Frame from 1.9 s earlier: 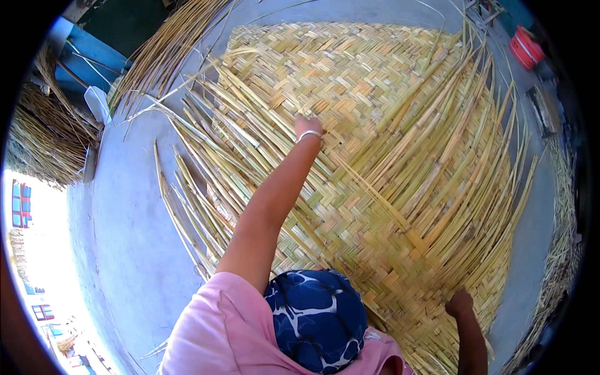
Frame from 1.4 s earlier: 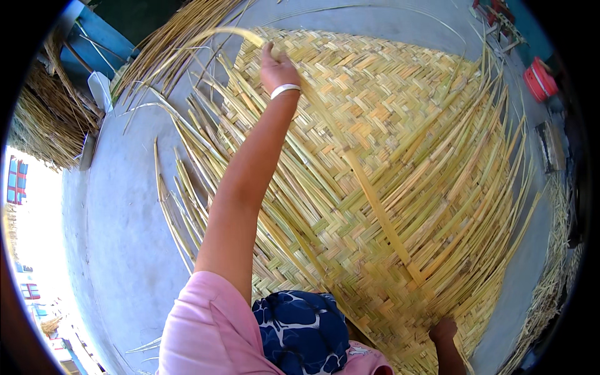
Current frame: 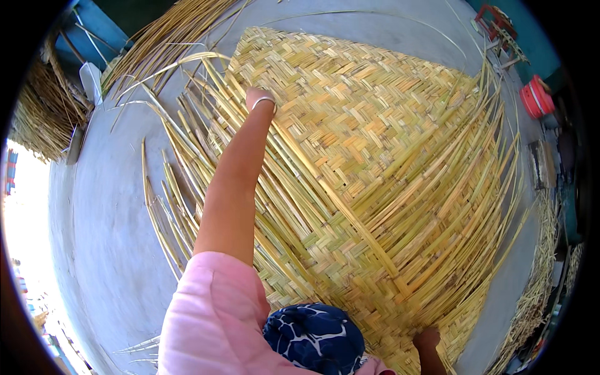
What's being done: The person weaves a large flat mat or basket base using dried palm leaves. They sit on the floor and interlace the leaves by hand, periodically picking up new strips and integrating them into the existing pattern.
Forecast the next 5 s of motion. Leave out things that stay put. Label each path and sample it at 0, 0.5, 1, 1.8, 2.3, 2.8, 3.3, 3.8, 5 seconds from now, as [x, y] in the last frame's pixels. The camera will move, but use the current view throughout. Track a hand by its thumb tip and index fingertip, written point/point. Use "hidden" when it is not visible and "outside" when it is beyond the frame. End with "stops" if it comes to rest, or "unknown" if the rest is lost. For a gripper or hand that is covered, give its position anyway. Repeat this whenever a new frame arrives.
long wide yellow reed strip: [284, 137] [291, 133] [267, 119] [280, 136] [295, 106] [291, 124] [290, 124] [268, 66] [483, 233]
left hand: [262, 94]/[257, 94] [276, 91]/[274, 92] [224, 61]/[226, 59] [259, 100]/[260, 106] [277, 65]/[273, 66] [263, 100]/[268, 98] [269, 101]/[271, 102] [237, 22]/[240, 25] [443, 188]/[442, 173]
right hand: [415, 334]/[434, 329] [416, 338]/[432, 336] [415, 333]/[430, 331] [416, 333]/[426, 337] [416, 334]/[425, 338] [416, 332]/[424, 338] [417, 332]/[424, 339] [423, 332]/[431, 330] [531, 309]/[533, 298]

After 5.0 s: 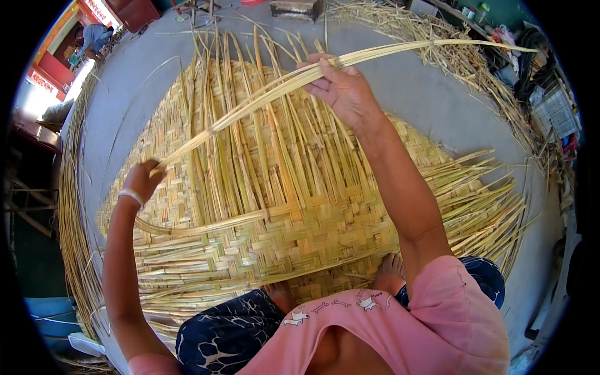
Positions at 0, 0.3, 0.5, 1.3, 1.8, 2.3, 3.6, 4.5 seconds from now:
long wide yellow reed strip: [159, 167] [190, 141] [194, 158] [162, 194] [161, 202] [162, 204] hidden [211, 184]
left hand: [164, 172]/[161, 168] [270, 115]/[267, 122] [269, 128]/[269, 135] [268, 127]/[268, 140] [254, 136]/[261, 147] [261, 138]/[257, 142] unknown
right hand: [323, 60]/[310, 60] [286, 104]/[275, 105] [307, 107]/[297, 107] [291, 119]/[280, 120] [286, 126]/[272, 123] [283, 133]/[271, 132] [278, 244]/[279, 246] [285, 205]/[289, 202]

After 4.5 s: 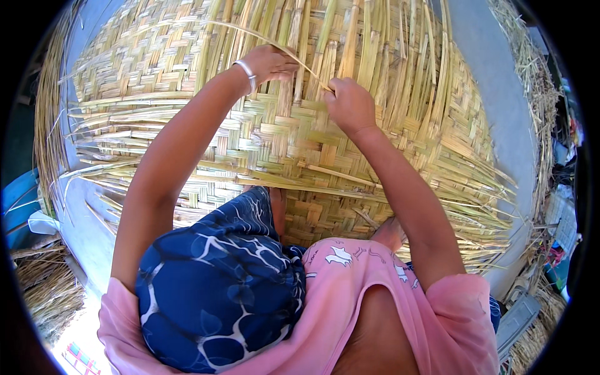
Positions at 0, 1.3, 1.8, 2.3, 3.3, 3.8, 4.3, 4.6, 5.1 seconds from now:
long wide yellow reed strip: [239, 28] [329, 43] [173, 77] [175, 90] [228, 60] [244, 14] [304, 11] [306, 15] [259, 20]
left hand: [289, 64]/[295, 55] [323, 59]/[322, 58] [142, 74]/[153, 68] [156, 88]/[162, 86] [224, 22]/[233, 25] [254, 31]/[258, 36] [281, 47]/[267, 37] [282, 46]/[269, 47] [255, 36]/[265, 36]
right hand: [329, 93]/[334, 93] [332, 92]/[332, 80] [329, 96]/[329, 91] [307, 89]/[305, 84] [273, 91]/[280, 88] [282, 83]/[287, 80] [286, 84]/[294, 84] [288, 82]/[294, 83] [277, 87]/[285, 83]

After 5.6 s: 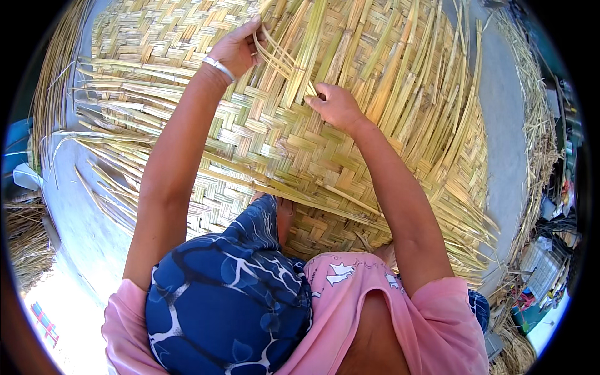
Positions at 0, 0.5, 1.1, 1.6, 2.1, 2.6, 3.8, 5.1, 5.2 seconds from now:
long wide yellow reed strip: [260, 37] [171, 57] [192, 69] [219, 48] [262, 17] [315, 3] [176, 59] [182, 68] [175, 65]
left hand: [249, 19]/[262, 29] [138, 45]/[146, 45] [217, 66]/[218, 67] [199, 34]/[216, 30] [251, 20]/[258, 20] [281, 40]/[266, 40] [152, 43]/[165, 44] [202, 66]/[195, 61] [224, 67]/[215, 62]
right hand: [310, 100]/[319, 100] [313, 100]/[315, 97] [312, 101]/[310, 95] [266, 91]/[273, 87] [274, 78]/[281, 80] [281, 85]/[289, 89] [273, 84]/[278, 79] [290, 135]/[293, 111] [296, 135]/[304, 109]

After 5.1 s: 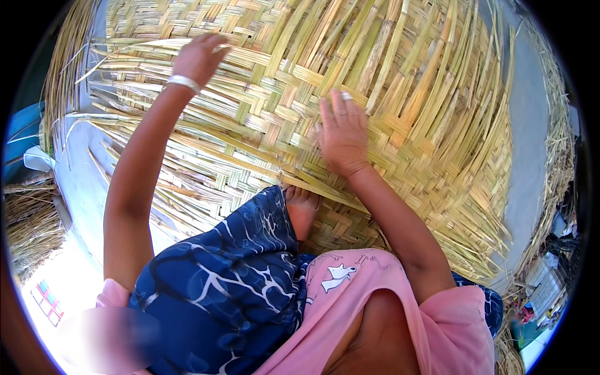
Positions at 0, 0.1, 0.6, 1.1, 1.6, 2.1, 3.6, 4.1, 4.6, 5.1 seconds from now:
long wide yellow reed strip: [206, 47] [199, 44] [200, 31] [203, 46] [227, 50] stops
long pale green-yellow reed strip: [309, 183] [309, 183] [309, 183] [309, 183] [309, 183] [309, 183] [309, 183] [309, 183] [309, 183] [327, 180]
left hand: [230, 46]/[222, 40] [254, 49]/[244, 42] [264, 49]/[250, 42] [271, 52]/[265, 45] [317, 90]/[304, 80] [315, 71]/[311, 63] [325, 68]/[319, 65] [328, 69]/[323, 60] [328, 68]/[318, 54] [325, 156]/[321, 144]
right hand: [323, 126]/[328, 100] [329, 126]/[339, 99] [329, 125]/[340, 98] [330, 126]/[341, 99] [344, 134]/[344, 113] [347, 149]/[348, 139] [319, 127]/[320, 122] [312, 123]/[324, 120] [315, 129]/[328, 134] [342, 197]/[342, 186]

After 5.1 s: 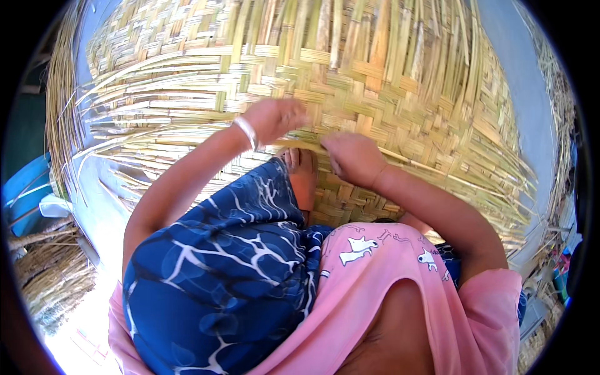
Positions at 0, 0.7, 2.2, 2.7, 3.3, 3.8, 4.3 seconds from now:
long pale green-yellow reed strip: [319, 146] [430, 115] [485, 44] hidden [465, 29] [486, 50] [361, 2]
left hand: [303, 118]/[298, 110] [300, 117]/[290, 128] unknown
right hand: [333, 155]/[330, 144] [441, 123]/[445, 129] [483, 24]/[481, 13] unknown

